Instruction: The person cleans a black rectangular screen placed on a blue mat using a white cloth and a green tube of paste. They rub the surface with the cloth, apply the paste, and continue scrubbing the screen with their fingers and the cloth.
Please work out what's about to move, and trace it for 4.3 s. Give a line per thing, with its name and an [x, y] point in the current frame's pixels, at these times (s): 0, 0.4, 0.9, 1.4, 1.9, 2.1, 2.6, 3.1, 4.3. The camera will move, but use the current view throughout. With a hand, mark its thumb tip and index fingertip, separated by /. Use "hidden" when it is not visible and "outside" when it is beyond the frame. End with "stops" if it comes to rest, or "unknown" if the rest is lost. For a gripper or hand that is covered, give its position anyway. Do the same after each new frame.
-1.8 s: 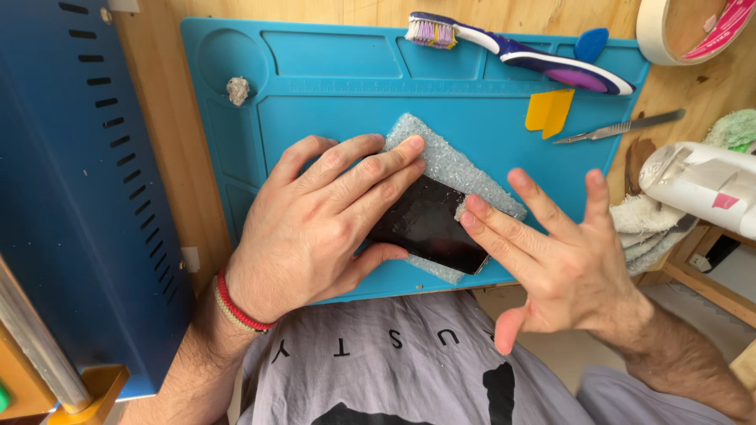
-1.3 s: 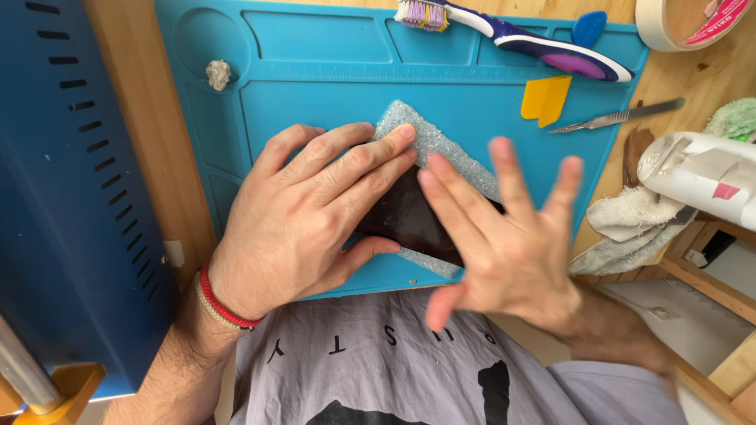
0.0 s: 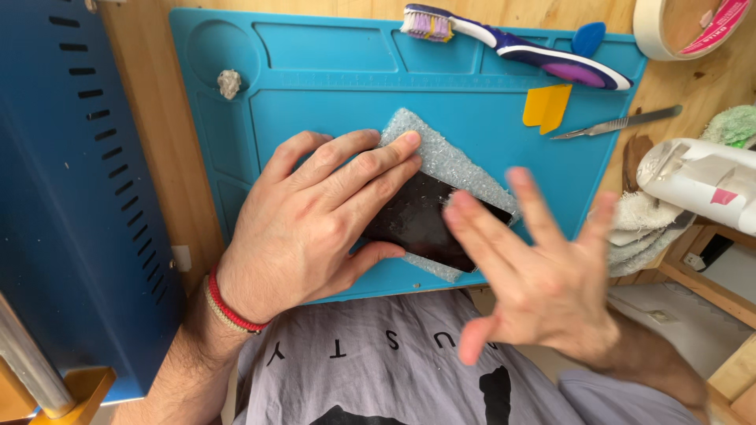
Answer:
black phone screen: [416, 216] [412, 221] [414, 221] [415, 227] [414, 220] [409, 225] [409, 221] [400, 216] [410, 223]
pale foam wrap sheet: [446, 168] [443, 171] [446, 173] [440, 185] [435, 185] [428, 186] [427, 183] [423, 187] [432, 188]
smooth gray wad: [449, 202] hidden hidden hidden hidden [436, 256] hidden hidden hidden
left hand: [414, 248]/[415, 156] [414, 252]/[415, 160] [416, 255]/[418, 161] [403, 269]/[414, 166] [388, 239]/[407, 167] [396, 259]/[404, 166] [383, 253]/[403, 161] [379, 234]/[400, 164] [387, 251]/[403, 166]
right hand: [447, 364]/[443, 207] [452, 362]/[439, 206] [479, 364]/[445, 212] [485, 234]/[473, 239] [384, 364]/[393, 225] [415, 371]/[437, 240] [402, 361]/[417, 229] [371, 371]/[380, 220] [401, 390]/[397, 244]

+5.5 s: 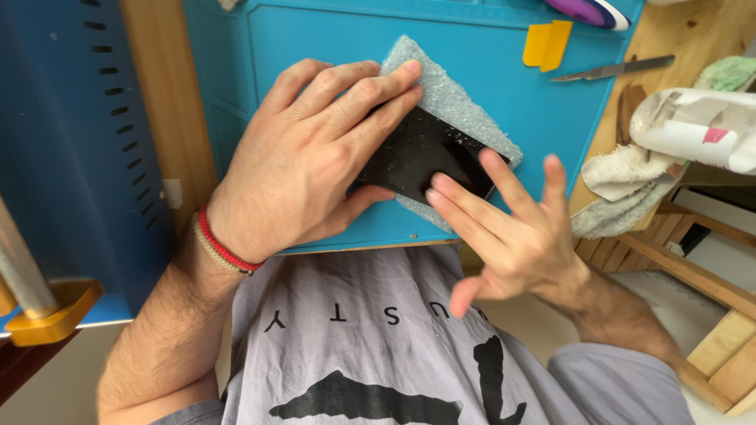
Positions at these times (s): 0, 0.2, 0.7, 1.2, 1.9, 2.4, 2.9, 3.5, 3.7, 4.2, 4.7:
black phone screen: [413, 153] [416, 156] [422, 156] [422, 153] [436, 150] [422, 134] stops
pale foam wrap sheet: [446, 102] [446, 105] [451, 103] [445, 108] [453, 104] [380, 94] stops
smooth gray wad: hidden [451, 198] [464, 226] hidden hidden [529, 253] [434, 156] outside outside hidden hidden
left hand: [397, 198]/[415, 90] [400, 197]/[417, 91] [396, 195]/[422, 86] [427, 211]/[426, 88] [465, 229]/[466, 56] [461, 269]/[397, 141] [454, 295]/[452, 276] [273, 107]/[263, 36] [242, 39]/outside [227, 38]/outside [239, 66]/outside
right hand: [451, 318]/[432, 194] [469, 329]/[451, 207] [470, 305]/[464, 228] [514, 276]/[520, 270] [494, 284]/[488, 277] [540, 260]/[514, 234] [524, 314]/[523, 223] outside outside outside outside

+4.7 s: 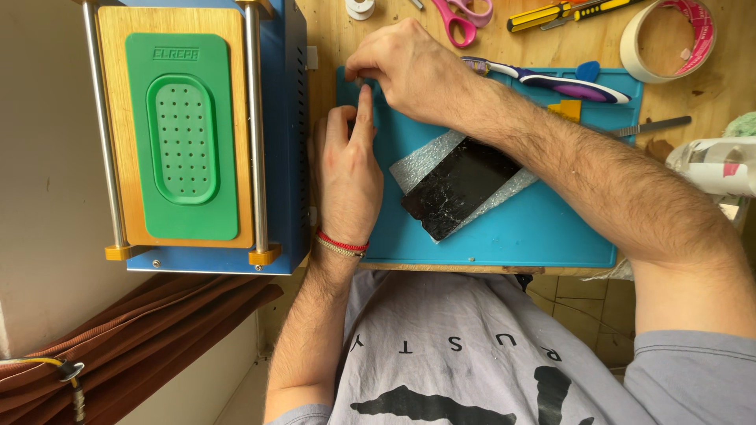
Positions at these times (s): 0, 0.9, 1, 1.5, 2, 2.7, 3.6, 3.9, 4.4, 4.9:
smooth gray wad: hidden [378, 82] [375, 81] [360, 78] [363, 76] [367, 74] [373, 71] [374, 108] [386, 127] [400, 147]
left hand: [357, 139]/[366, 91] [360, 125]/[371, 95] [355, 134]/[371, 82] [350, 144]/[357, 80] [349, 146]/[356, 83] [353, 140]/[362, 91] [356, 132]/[368, 84] [373, 123]/[374, 110] [385, 110]/[375, 99] [416, 181]/[403, 150]
right hand: [372, 69]/[354, 79] [382, 92]/[354, 68] [385, 93]/[353, 68] [388, 72]/[355, 65] [373, 84]/[347, 78] [389, 79]/[369, 81] [441, 59]/[423, 69] [428, 88]/[416, 83] [395, 96]/[396, 85] [535, 172]/[549, 156]

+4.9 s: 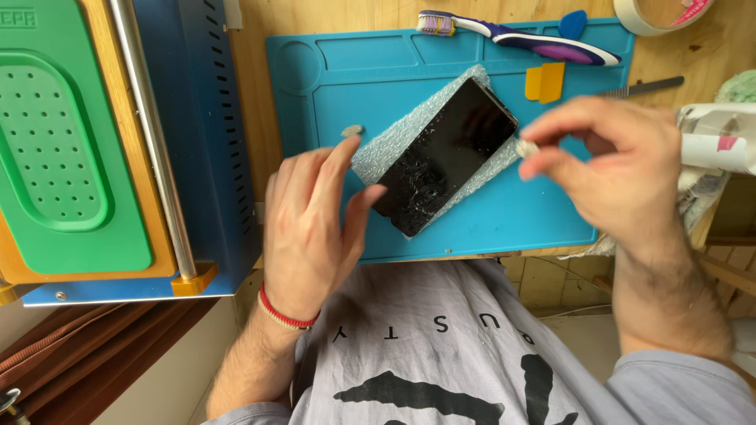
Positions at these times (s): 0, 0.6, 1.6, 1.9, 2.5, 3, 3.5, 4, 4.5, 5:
black phone screen: [444, 157] [444, 157] [447, 158] [438, 158] [446, 157] [438, 185] [434, 186] [420, 195] [433, 185] [429, 189]
pale foam wrap sheet: [411, 130] [411, 130] [411, 130] [411, 130] [411, 130] [428, 144] [418, 145] [409, 142] [419, 142] [420, 146]
crumpled whitish wad: [526, 148] [524, 180] [433, 106] [453, 103] [493, 95] [468, 132] [448, 160] hidden hidden hidden
left hand: [371, 178]/[352, 141] [417, 230]/[361, 164] [429, 215]/[380, 173] [426, 213]/[380, 171] [419, 217]/[394, 173] [413, 235]/[387, 156] [406, 212]/[370, 151] [404, 214]/[363, 152] stops
right hand: [513, 160]/[529, 139] [512, 180]/[534, 172] [426, 215]/[435, 108] [418, 228]/[416, 127] [502, 90]/[497, 87] [494, 150]/[464, 155] [479, 241]/[449, 146] [450, 271]/[409, 171] [480, 285]/[439, 188] [475, 276]/[441, 190]

